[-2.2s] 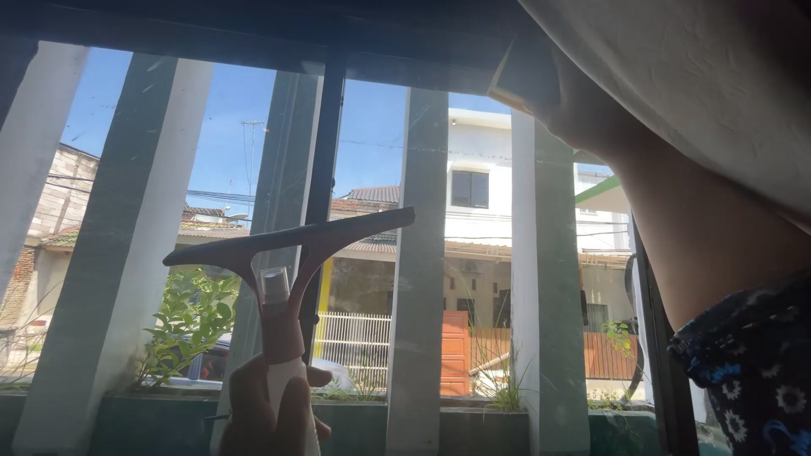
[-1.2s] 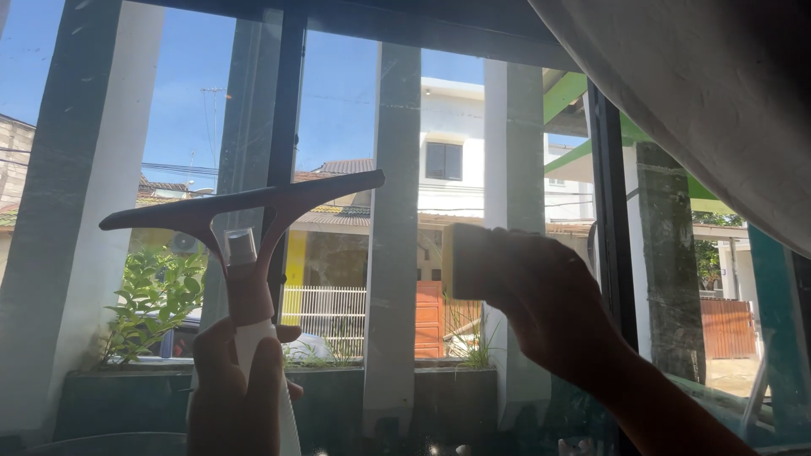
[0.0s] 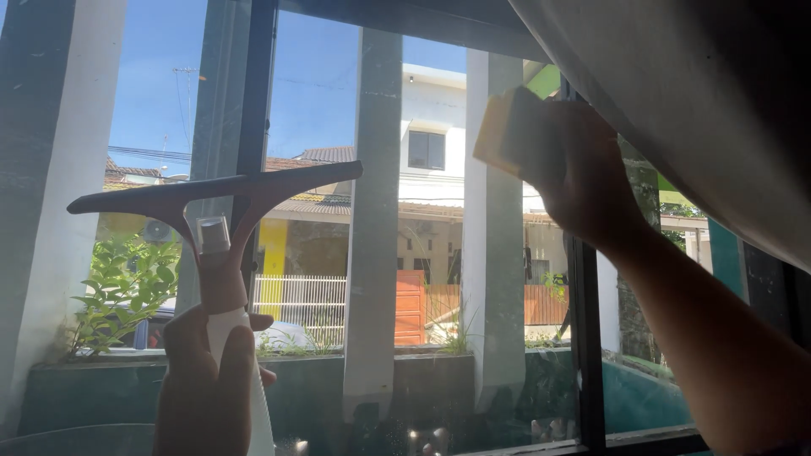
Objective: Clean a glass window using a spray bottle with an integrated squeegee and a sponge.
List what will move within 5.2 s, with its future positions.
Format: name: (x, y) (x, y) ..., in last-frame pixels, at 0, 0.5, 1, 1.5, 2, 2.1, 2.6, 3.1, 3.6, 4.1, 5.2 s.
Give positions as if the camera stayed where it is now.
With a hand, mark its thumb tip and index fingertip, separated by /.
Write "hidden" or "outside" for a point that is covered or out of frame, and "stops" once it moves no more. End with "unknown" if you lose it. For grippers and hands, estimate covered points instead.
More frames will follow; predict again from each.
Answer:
pink squeegee spray bottle: (221, 284) (182, 289) (163, 276) (166, 289) (189, 352) (187, 357) (158, 385) (144, 398) (140, 402) (170, 395) (144, 397)
yellow and green sponge: (517, 134) (526, 44) (537, 124) (553, 243) (570, 410) (572, 418) (515, 413) (380, 429) (305, 430) (508, 400) (335, 437)
left hand: (240, 331)/(219, 313) (196, 337)/(181, 317) (191, 323)/(163, 310) (188, 345)/(169, 317) (201, 412)/(187, 380) (199, 420)/(185, 387) (170, 451)/(156, 418) outside/(147, 429) outside/(143, 430) outside/(170, 427) outside/(148, 425)
right hand: (514, 156)/(527, 130) (540, 62)/(552, 26) unknown

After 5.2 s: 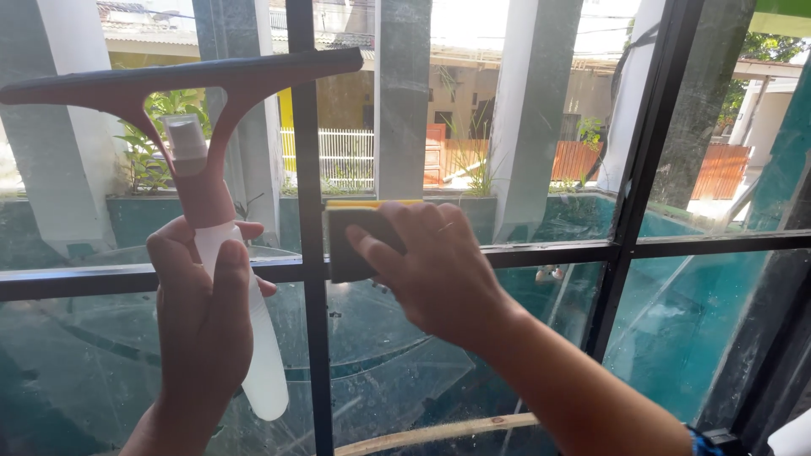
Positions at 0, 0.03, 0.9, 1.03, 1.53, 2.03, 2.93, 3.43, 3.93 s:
pink squeegee spray bottle: (204, 199) (204, 198) (214, 159) (217, 142) (203, 106) (208, 108) (216, 113) (228, 115) (230, 105)
yellow and green sponge: (367, 239) (376, 237) (605, 151) (604, 72) outside outside (560, 146) (548, 250) outside
left hand: (229, 244)/(214, 222) (230, 243)/(214, 221) (242, 209)/(220, 187) (245, 193)/(223, 173) (236, 156)/(208, 138) (238, 157)/(211, 136) (251, 173)/(223, 148) (262, 175)/(240, 150) (255, 158)/(227, 130)
right hand: (385, 256)/(358, 229) (390, 256)/(366, 229) (604, 200)/(621, 134) (603, 124)/(630, 48) outside outside (574, 178)/(577, 128) (561, 274)/(557, 238) outside

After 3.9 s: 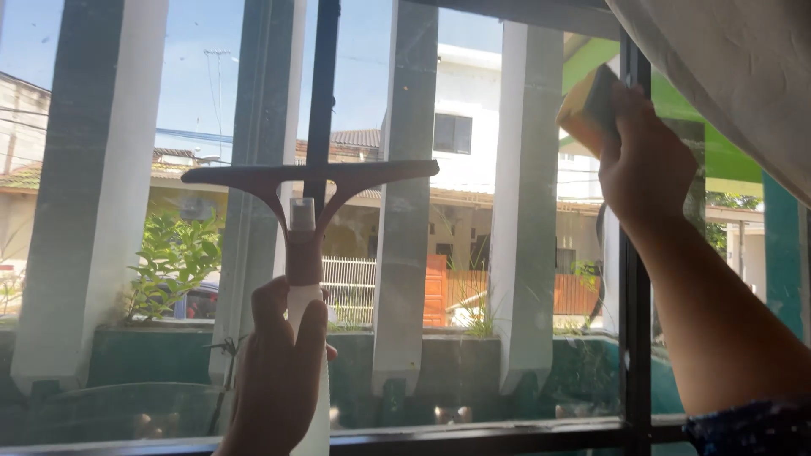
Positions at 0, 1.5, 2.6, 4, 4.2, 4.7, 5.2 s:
pink squeegee spray bottle: (303, 262) (300, 260) (304, 273) (303, 276) (307, 281) (223, 252) (226, 262)
yellow and green sponge: (592, 111) (526, 407) (513, 5) (521, 96) (551, 33) outside outside
left hand: (318, 309)/(294, 282) (322, 321)/(313, 292) (315, 310)/(296, 284) (317, 312)/(290, 287) (315, 315)/(296, 288) (245, 294)/(224, 261) (245, 299)/(224, 272)
right hand: (602, 132)/(619, 93) (534, 438)/(528, 402) (532, 27)/(539, 20) (529, 122)/(542, 91) (546, 57)/(575, 39) outside outside

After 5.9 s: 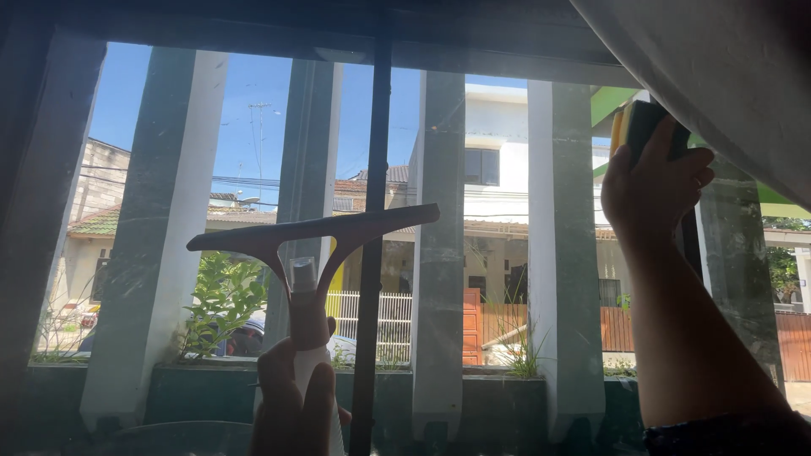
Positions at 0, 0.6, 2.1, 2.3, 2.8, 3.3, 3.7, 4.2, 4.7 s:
pink squeegee spray bottle: (308, 322) (289, 325) (284, 355) (309, 354) (323, 365) (291, 372) (324, 370) (366, 396) (339, 423)
yellow and green sponge: (648, 133) (399, 138) (408, 259) (462, 270) (685, 312) (462, 301) (508, 344) (727, 402) (543, 418)
left hand: (318, 367)/(301, 336) (302, 370)/(285, 338) (301, 394)/(279, 372) (327, 399)/(306, 373) (335, 408)/(318, 384) (309, 414)/(291, 384) (339, 415)/(324, 391) (375, 450)/(361, 421) outside/(332, 435)
right hand: (625, 149)/(681, 111) (391, 164)/(414, 148) (399, 288)/(417, 244) (466, 303)/(477, 276) (653, 333)/(702, 292) (428, 330)/(475, 289) (505, 393)/(525, 337) (700, 435)/(760, 402) outside/(574, 422)

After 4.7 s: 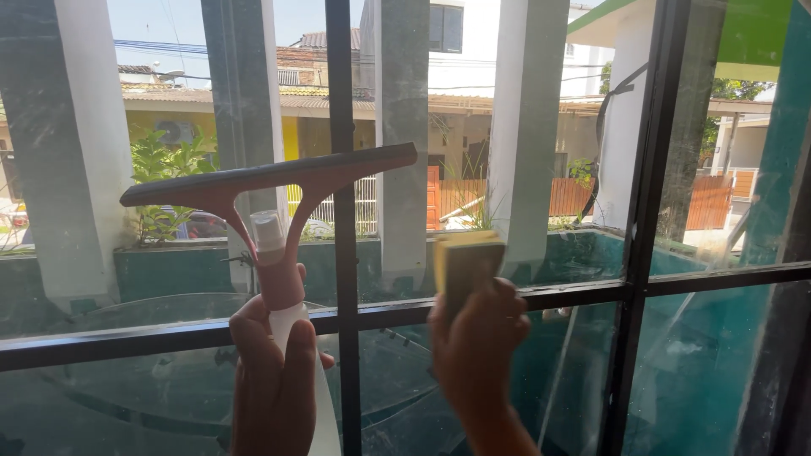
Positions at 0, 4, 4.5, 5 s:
yellow and green sponge: (468, 266) (717, 245) (712, 246) outside
right hand: (444, 299)/(492, 267) (746, 272)/(714, 242) (712, 271)/(734, 224) (795, 217)/outside

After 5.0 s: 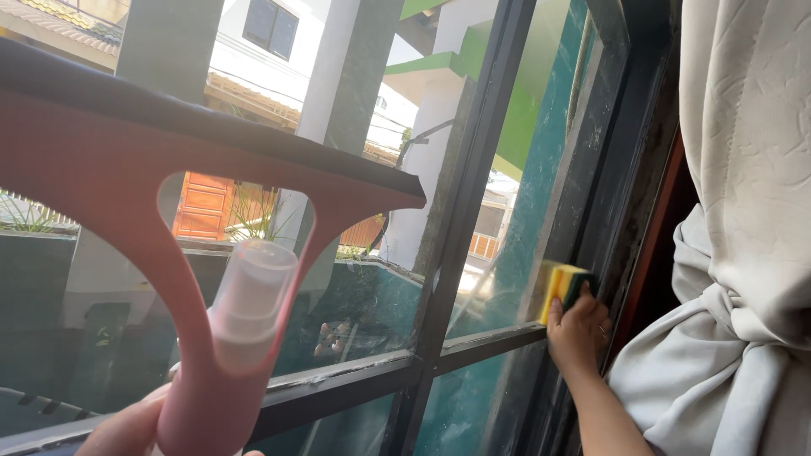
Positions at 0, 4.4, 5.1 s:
yellow and green sponge: (566, 293) (486, 34) (541, 143)
right hand: (551, 300)/(586, 281) (486, 53)/(509, 17) (538, 153)/(566, 140)

